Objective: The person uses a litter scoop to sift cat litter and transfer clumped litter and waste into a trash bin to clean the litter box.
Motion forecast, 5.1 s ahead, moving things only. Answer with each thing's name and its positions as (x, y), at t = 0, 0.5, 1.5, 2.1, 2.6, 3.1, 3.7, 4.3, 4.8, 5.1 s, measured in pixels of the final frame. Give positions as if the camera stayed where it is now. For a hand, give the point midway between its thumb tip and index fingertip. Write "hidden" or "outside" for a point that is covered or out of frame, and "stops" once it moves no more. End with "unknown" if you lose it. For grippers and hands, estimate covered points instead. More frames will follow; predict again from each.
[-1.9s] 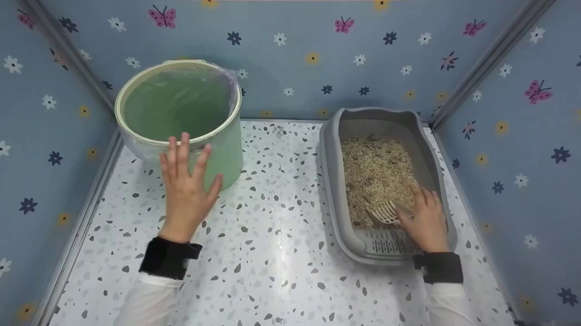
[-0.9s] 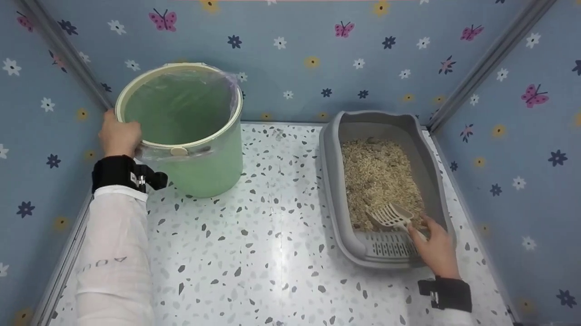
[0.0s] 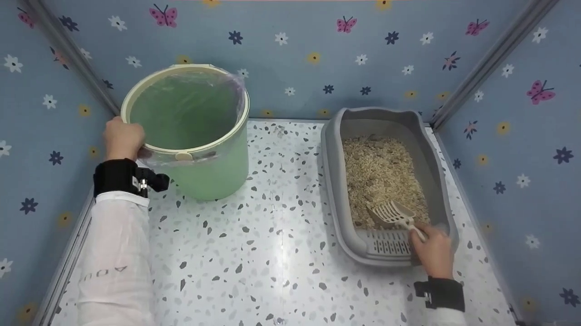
green trash bin with plastic liner: (190, 130) (197, 137) (224, 157) (237, 163) (246, 163) stops
white slotted litter scoop: (395, 215) (394, 215) (394, 215) (393, 215) (393, 215) (394, 213) (400, 209) (400, 209) (382, 205) (370, 200)
left hand: (127, 122) (135, 133) (153, 153) (168, 163) (179, 162) (183, 147) (185, 136) stops
right hand: (407, 222) (407, 223) (407, 222) (407, 223) (407, 221) (408, 217) (420, 211) (419, 213) (394, 206) (381, 202)

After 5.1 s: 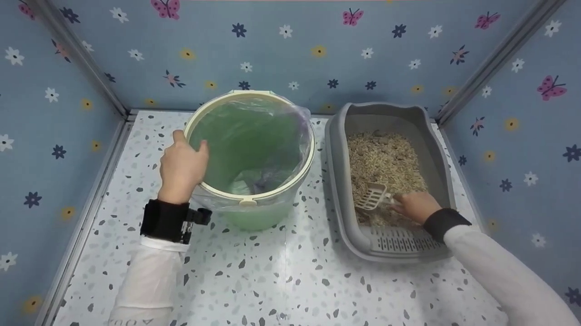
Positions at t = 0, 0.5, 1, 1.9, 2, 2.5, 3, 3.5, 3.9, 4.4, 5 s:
white slotted litter scoop: (374, 197) (370, 193) (372, 189) (386, 174) (388, 172) (392, 172) stops
right hand: (386, 199) (378, 200) (378, 201) (391, 199) (394, 199) (395, 199) (403, 198) (410, 195) (406, 195) (396, 198) (402, 198)

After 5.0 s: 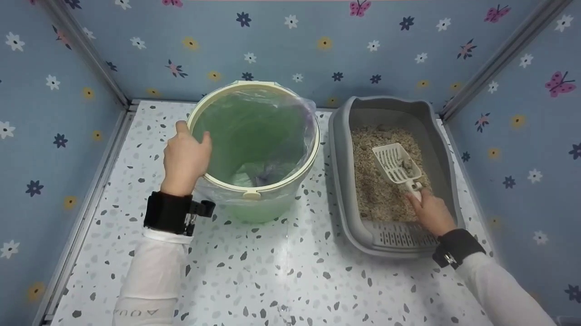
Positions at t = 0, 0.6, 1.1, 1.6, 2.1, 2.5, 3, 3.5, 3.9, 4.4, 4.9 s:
white slotted litter scoop: (400, 167) (403, 166) (398, 149) (365, 110) (310, 110) (294, 115) (279, 125) (294, 116) (332, 97) (409, 100) (410, 144)
right hand: (405, 193) (412, 192) (417, 174) (398, 129) (348, 113) (329, 108) (309, 112) (338, 114) (372, 115) (430, 132) (419, 165)

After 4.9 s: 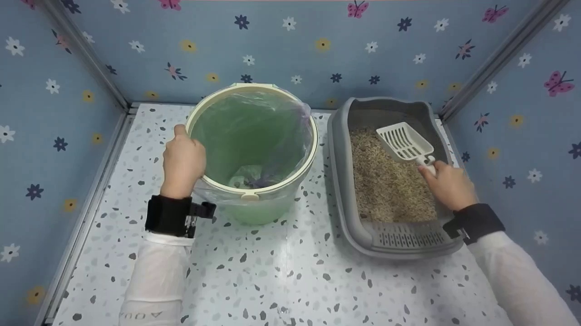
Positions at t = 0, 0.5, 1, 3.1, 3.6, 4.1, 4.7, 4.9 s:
white slotted litter scoop: (409, 145) (403, 181) (395, 194) hidden (389, 157) (393, 153) (399, 146) (397, 147)
right hand: (418, 166) (412, 193) (406, 208) unknown

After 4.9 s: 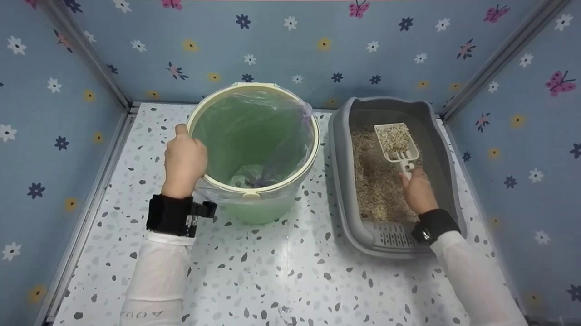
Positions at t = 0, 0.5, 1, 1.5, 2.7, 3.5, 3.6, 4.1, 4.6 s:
white slotted litter scoop: (399, 147) (399, 149) (398, 153) (398, 154) (400, 156) (401, 159) (400, 160) (401, 161) (407, 144)
right hand: (399, 170) (402, 174) (406, 180) (406, 180) (404, 180) (408, 183) (406, 183) (405, 184) (418, 169)

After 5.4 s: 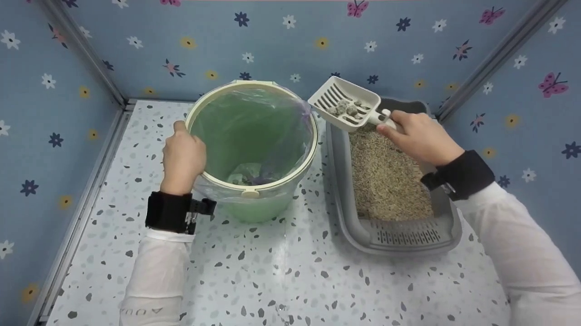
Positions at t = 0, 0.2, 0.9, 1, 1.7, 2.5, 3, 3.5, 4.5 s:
white slotted litter scoop: (350, 106) (327, 104) (286, 121) (281, 124) (303, 112) (386, 131) (375, 176) (372, 184) (367, 171)
right hand: (377, 128) (361, 120) (323, 112) (317, 114) (349, 113) (403, 153) (390, 188) (382, 192) (370, 179)

